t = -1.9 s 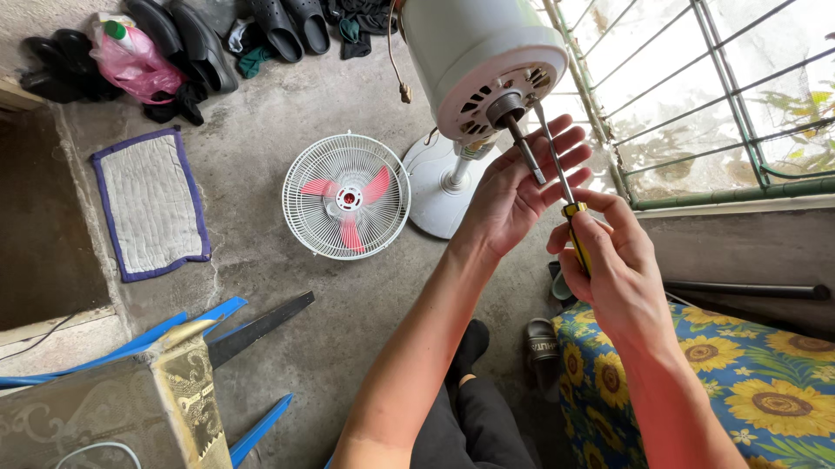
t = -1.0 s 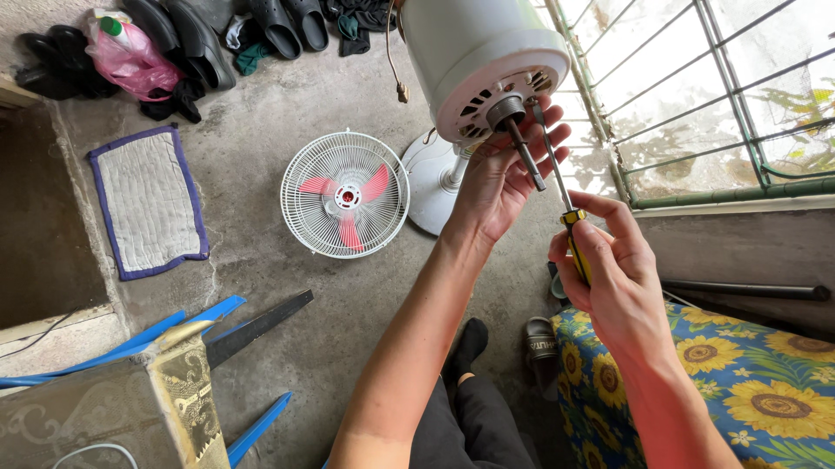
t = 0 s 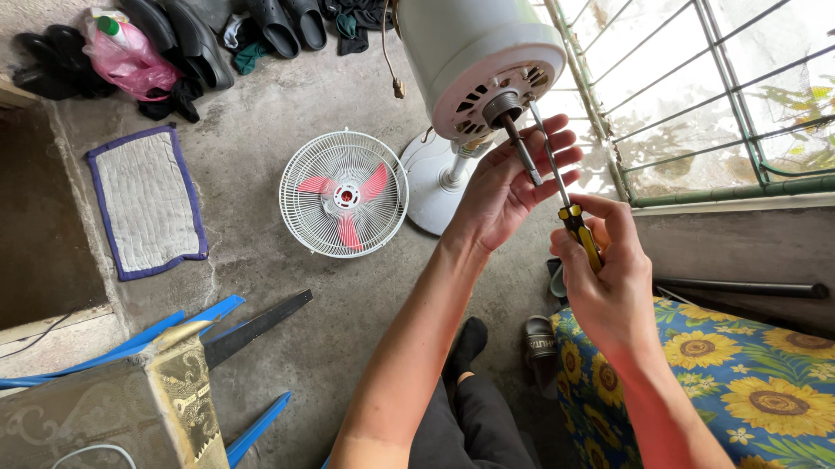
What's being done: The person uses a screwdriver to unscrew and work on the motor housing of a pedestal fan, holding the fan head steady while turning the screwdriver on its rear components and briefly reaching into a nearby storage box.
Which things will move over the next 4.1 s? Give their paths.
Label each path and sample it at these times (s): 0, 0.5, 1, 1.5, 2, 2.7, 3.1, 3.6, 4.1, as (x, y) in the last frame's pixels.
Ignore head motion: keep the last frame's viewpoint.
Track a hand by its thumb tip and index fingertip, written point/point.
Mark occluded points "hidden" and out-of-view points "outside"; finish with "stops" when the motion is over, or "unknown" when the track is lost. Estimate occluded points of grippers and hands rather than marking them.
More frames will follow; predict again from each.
left hand: (533, 148)/(557, 128) (532, 143)/(552, 127) (536, 137)/(554, 124) (532, 134)/(552, 122) (537, 131)/(550, 121) (535, 132)/(552, 122) (539, 139)/(552, 129) (535, 136)/(551, 121) (532, 135)/(554, 119)
right hand: (562, 235)/(574, 202) (560, 233)/(569, 194) (562, 231)/(565, 191) (567, 230)/(563, 188) (561, 231)/(567, 189) (572, 227)/(564, 192) (565, 229)/(562, 189) (584, 217)/(557, 192) (575, 225)/(563, 194)

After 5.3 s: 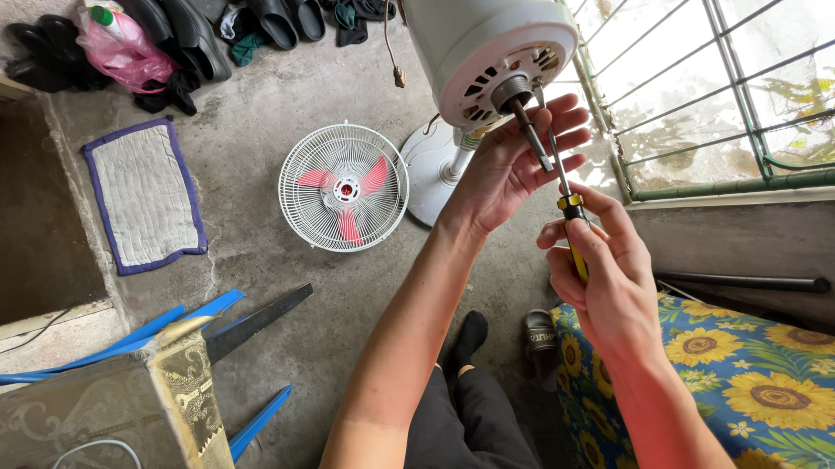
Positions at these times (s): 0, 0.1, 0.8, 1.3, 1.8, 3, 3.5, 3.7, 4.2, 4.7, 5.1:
right hand: (579, 224)/(567, 187) (585, 222)/(568, 187) (582, 221)/(572, 192) (573, 225)/(570, 191) (573, 225)/(573, 183) (592, 216)/(569, 187) (594, 211)/(571, 182) (586, 216)/(570, 180) (595, 211)/(573, 186) (597, 214)/(578, 182) (574, 220)/(583, 177)

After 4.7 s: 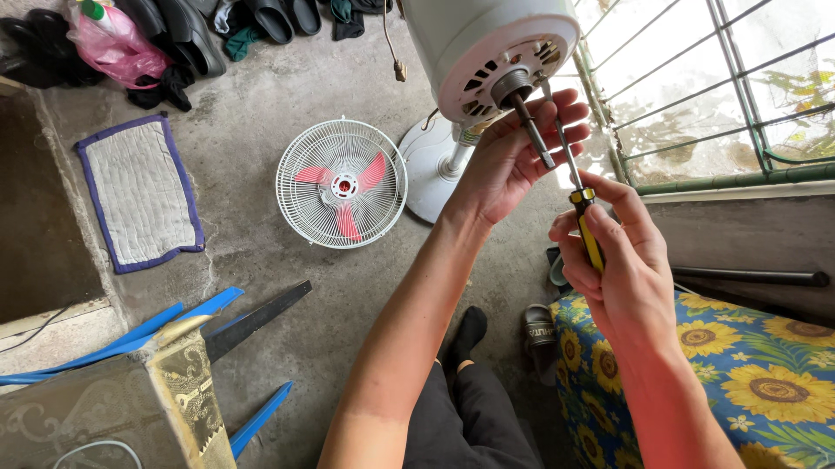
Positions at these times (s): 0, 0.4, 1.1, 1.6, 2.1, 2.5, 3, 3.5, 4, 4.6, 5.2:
yellow and black screwdriver: (579, 188) (578, 187) (574, 186) (570, 184) (571, 186) (534, 191) (518, 189) (506, 215) (502, 218) stops
small metal screw: (541, 77) (539, 75) (534, 73) (535, 73) (536, 73) (537, 73) (537, 76) (539, 82) (537, 81) (542, 85) (540, 110)
left hand: (541, 113)/(568, 98) (544, 110)/(561, 104) (535, 110)/(553, 99) (533, 105)/(553, 92) (533, 116)/(558, 101) (533, 116)/(546, 104) (522, 122)/(536, 109) (515, 148)/(530, 139) (505, 154)/(520, 146) (502, 152)/(518, 144) (503, 155)/(517, 151)
right hand: (597, 210)/(578, 177) (574, 216)/(583, 172) (578, 212)/(582, 171) (593, 201)/(567, 180) (583, 207)/(564, 184) (603, 142)/(610, 119) (543, 82)/(547, 73) (544, 92)/(554, 89) (543, 84)/(544, 95) (552, 87)/(532, 108) (554, 113)/(541, 139)

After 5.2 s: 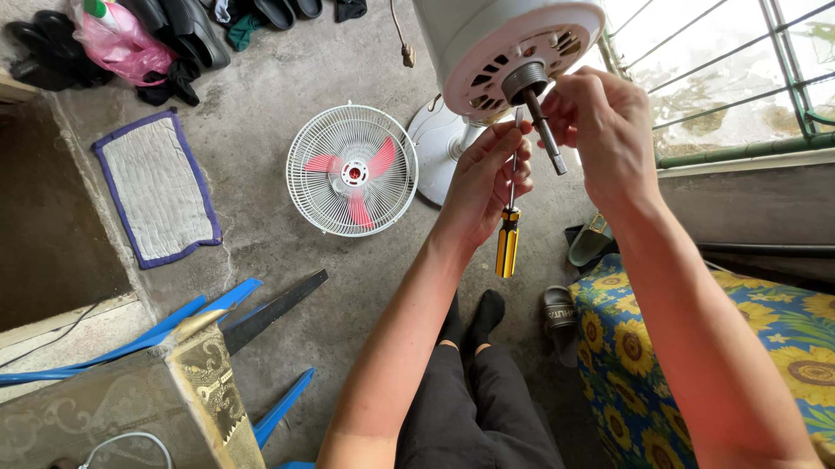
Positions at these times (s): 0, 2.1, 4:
yellow and black screwdriver: (511, 206) (565, 145) (563, 97)
white pedestal fan motor head: (513, 42) hidden (464, 16)
small metal screw: (555, 83) hidden (539, 129)
right hand: (570, 85)/(555, 114) (581, 161)/(567, 182) (561, 131)/(553, 140)

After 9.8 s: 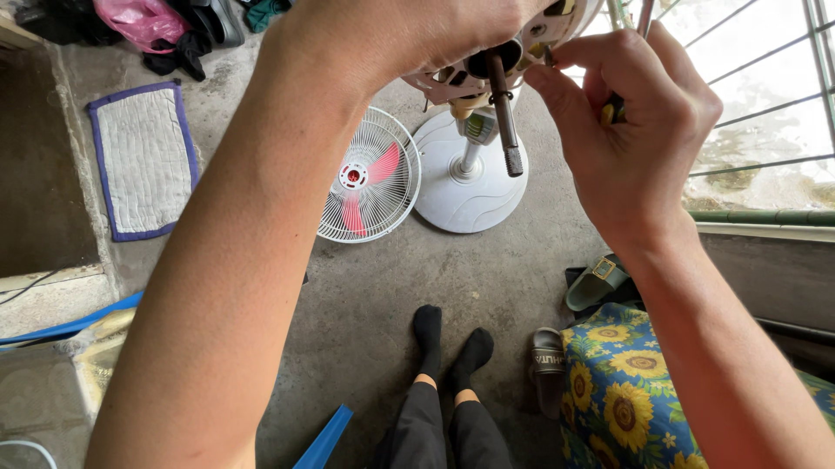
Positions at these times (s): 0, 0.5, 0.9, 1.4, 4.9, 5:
yellow and black screwdriver: (633, 72) (628, 66) (633, 59) (647, 60) (636, 83) (639, 88)
white pedestal fan motor head: (498, 33) (510, 28) (521, 23) (539, 19) hidden outside
right hand: (541, 70)/(565, 70) (537, 65)/(562, 66) (542, 76)/(574, 68) (555, 77)/(588, 73) (584, 63)/(578, 80) (589, 72)/(584, 89)

